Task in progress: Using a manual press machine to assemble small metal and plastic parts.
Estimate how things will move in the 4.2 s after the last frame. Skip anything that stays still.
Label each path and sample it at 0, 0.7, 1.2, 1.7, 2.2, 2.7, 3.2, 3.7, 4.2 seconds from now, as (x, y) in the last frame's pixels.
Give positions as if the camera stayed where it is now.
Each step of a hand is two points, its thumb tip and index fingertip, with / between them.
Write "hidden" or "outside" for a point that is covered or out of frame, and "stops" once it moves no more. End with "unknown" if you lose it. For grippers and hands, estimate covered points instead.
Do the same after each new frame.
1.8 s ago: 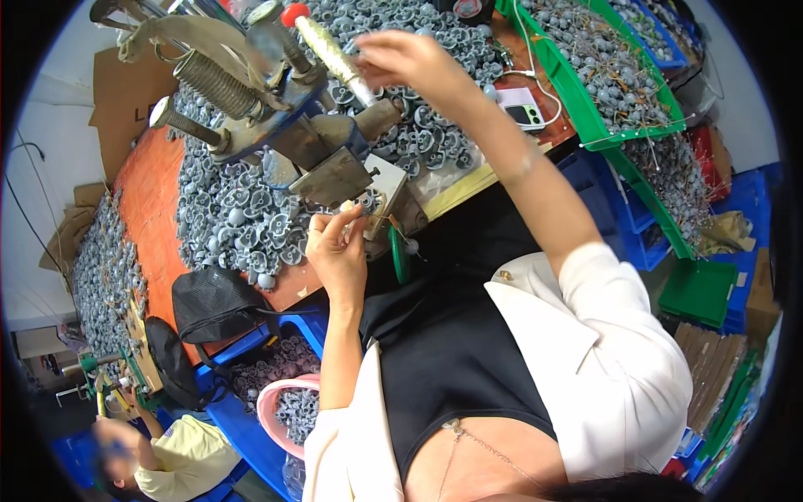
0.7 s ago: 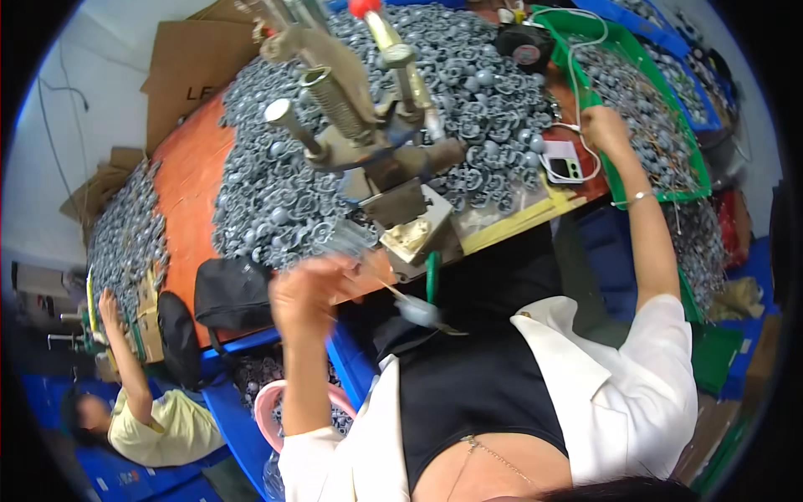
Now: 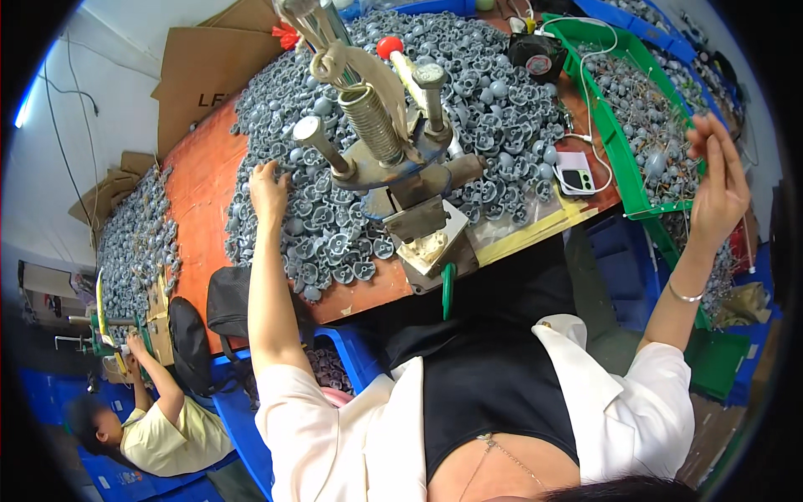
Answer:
thin wire with grey ball: (671, 153) (546, 268) (507, 258) (474, 270) (432, 275) (434, 276) (433, 279) (433, 276) (434, 271)
small grey plastic connector: hidden hidden hidden (276, 175) (404, 252) (419, 260) (424, 265) (424, 262) (427, 258)
left hand: (286, 177)/(277, 165) (426, 258)/(407, 242) (367, 211)/(352, 197) (286, 175)/(281, 175) (396, 263)/(395, 249) (419, 278)/(407, 267) (428, 281)/(412, 266) (429, 280)/(409, 256) (435, 279)/(412, 253)
right hand: (721, 143)/(716, 116) (520, 284)/(514, 295) (508, 278)/(500, 287) (493, 279)/(483, 283) (438, 282)/(452, 299) (438, 276)/(445, 298) (436, 293)/(437, 308) (438, 289)/(444, 290) (442, 275)/(452, 279)

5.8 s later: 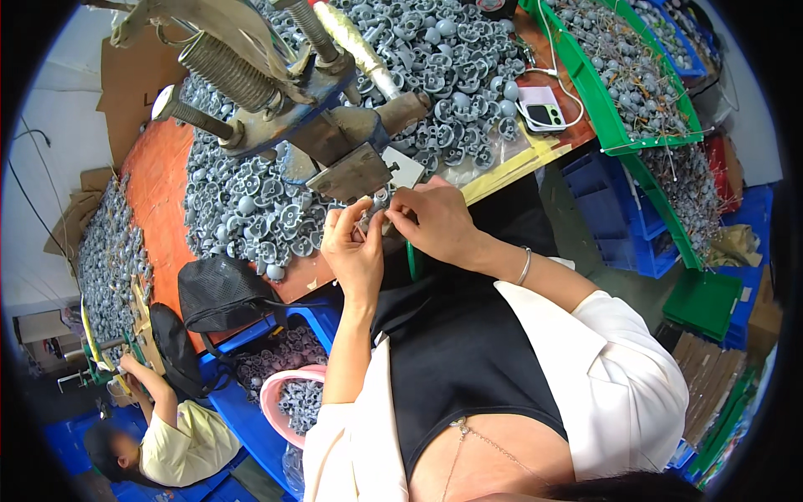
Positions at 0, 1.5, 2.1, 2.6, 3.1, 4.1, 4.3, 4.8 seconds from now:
thin wire with grey ball: (386, 213) (412, 293) hidden hidden hidden hidden hidden hidden
thin wire with grey ball: hidden hidden hidden hidden (601, 104) (436, 232) (419, 237) (389, 239)
grey plastic half shell: (378, 201) (353, 269) hidden hidden hidden hidden hidden hidden
small grey plastic connector: hidden hidden hidden hidden hidden (229, 181) (280, 202) (353, 223)
left hand: (381, 216)/(371, 202) (302, 291)/(328, 296) (241, 184)/(230, 179) (211, 183)/(214, 177) (391, 204)/(376, 196) (230, 179)/(225, 166) (265, 206)/(273, 186) (331, 225)/(340, 204)
right hand: (395, 213)/(403, 209) (596, 20)/(607, 25) unknown

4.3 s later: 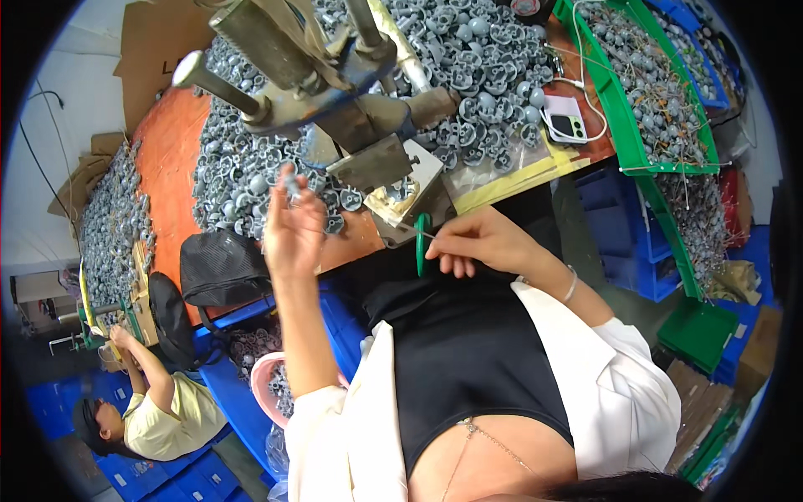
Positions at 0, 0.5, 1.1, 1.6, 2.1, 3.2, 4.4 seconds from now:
press lever with red ball knob: (399, 44) (399, 44) (399, 44) (399, 44) (399, 44) (517, 229) (395, 38)
thin wire with grey ball: (429, 236) (398, 235) (411, 243) (401, 232) (400, 213) (406, 209) (399, 213)
grey plastic half shell: (398, 192) (398, 192) (398, 192) (391, 198) (386, 204) (396, 197) (390, 189)
small grey plastic connector: (291, 186) (364, 214) (423, 237) (397, 227) (390, 207) hidden hidden
left hand: (276, 189)/(286, 169) (341, 214)/(353, 194) (392, 250)/(403, 236) (407, 241)/(397, 221) (395, 209)/(385, 192) (389, 210)/(384, 198) (358, 223)/(374, 202)
right hand: (440, 242)/(431, 254) (408, 246)/(420, 270) (424, 227)/(419, 232) (406, 225)/(411, 214) (412, 208)/(422, 203) (465, 295)/(492, 229) (631, 62)/(631, 55)

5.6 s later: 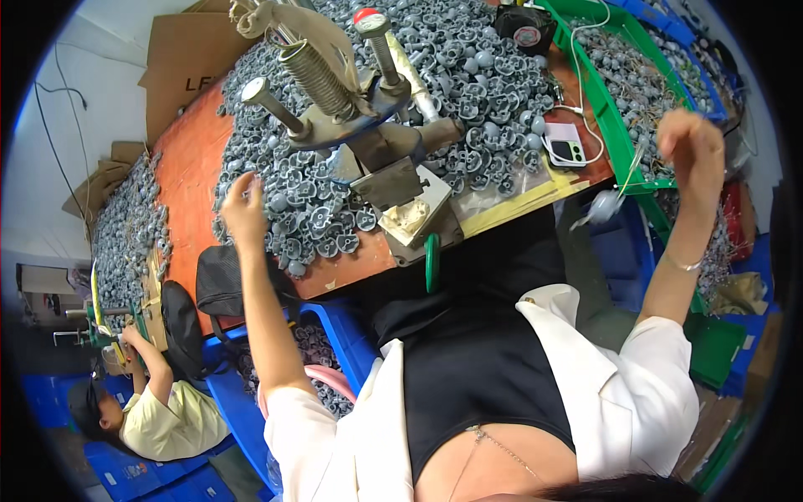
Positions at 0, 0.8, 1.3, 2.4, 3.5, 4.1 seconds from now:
thin wire with grey ball: (630, 173) (476, 258) (461, 262) (399, 250) (427, 227) (409, 228)
grey plastic half shell: (252, 188) (394, 220) (407, 215) stops
small grey plastic connector: hidden hidden hidden (371, 234) (423, 228) (403, 222)
left hand: (254, 181)/(248, 175) (402, 220)/(381, 208) (345, 204)/(330, 187) (352, 234)/(362, 213) (314, 244)/(313, 229) (400, 229)/(394, 216)
right hand: (699, 131)/(670, 125) (476, 286)/(473, 285) (474, 283)/(483, 290) (410, 256)/(424, 279) (431, 221)/(432, 221) (417, 226)/(424, 221)

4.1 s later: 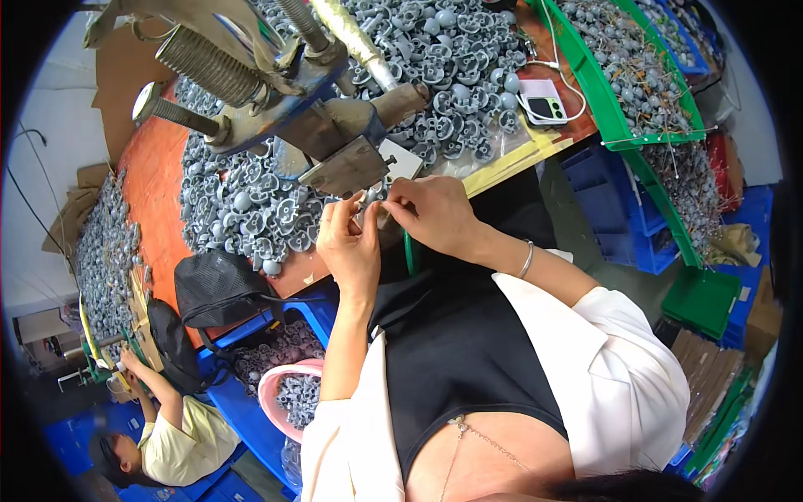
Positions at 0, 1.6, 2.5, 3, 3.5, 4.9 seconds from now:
left hand: (375, 209)/(366, 195) (126, 269)/(112, 270) (233, 172)/(227, 164) (225, 169)/(217, 164) (212, 177)/(204, 171) (230, 201)/(233, 196)
right hand: (392, 204)/(400, 197) (637, 80)/(661, 71) (644, 37)/(654, 42) outside unknown

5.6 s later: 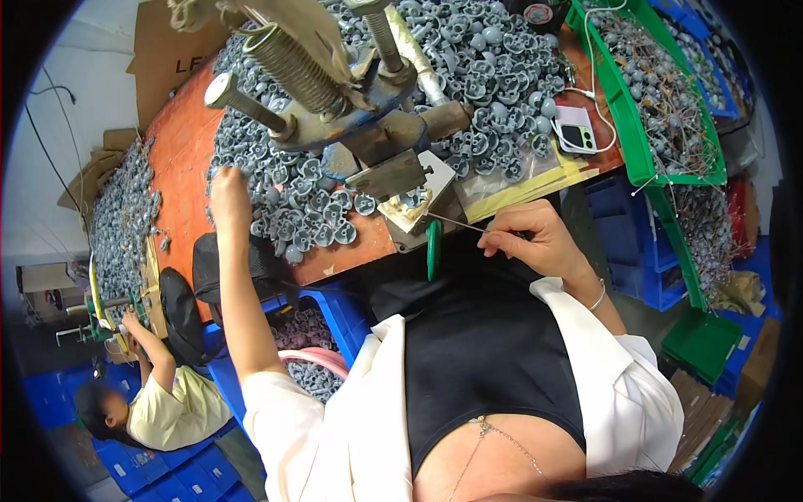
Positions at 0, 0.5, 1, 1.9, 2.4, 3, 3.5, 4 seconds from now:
press lever with red ball knob: (414, 56) (414, 56) (414, 56) (414, 56) (414, 56) (414, 56) (504, 244) (414, 25)
thin wire with grey ball: (467, 226) (419, 228) (426, 226) (454, 237) (426, 221) (433, 220) (418, 215) (439, 287)
grey plastic half shell: (412, 198) (412, 198) (412, 198) (412, 198) (412, 198) (414, 194) (410, 200) (393, 246)
small grey plastic connector: hidden (379, 219) (400, 226) (438, 224) (418, 212) (416, 199) hidden hidden
left hand: (250, 180)/(246, 179) (387, 231)/(368, 211) (410, 236)/(392, 218) (408, 241)/(408, 226) (413, 230)/(406, 216) (404, 212)/(403, 198) (404, 213)/(400, 203) (343, 263)/(362, 271)
right hand: (491, 237)/(485, 242) (439, 236)/(451, 239) (444, 231)/(450, 233) (449, 211)/(444, 217) (426, 220)/(427, 215) (451, 87)/(442, 87) (454, 257)/(486, 243) (626, 68)/(626, 68)

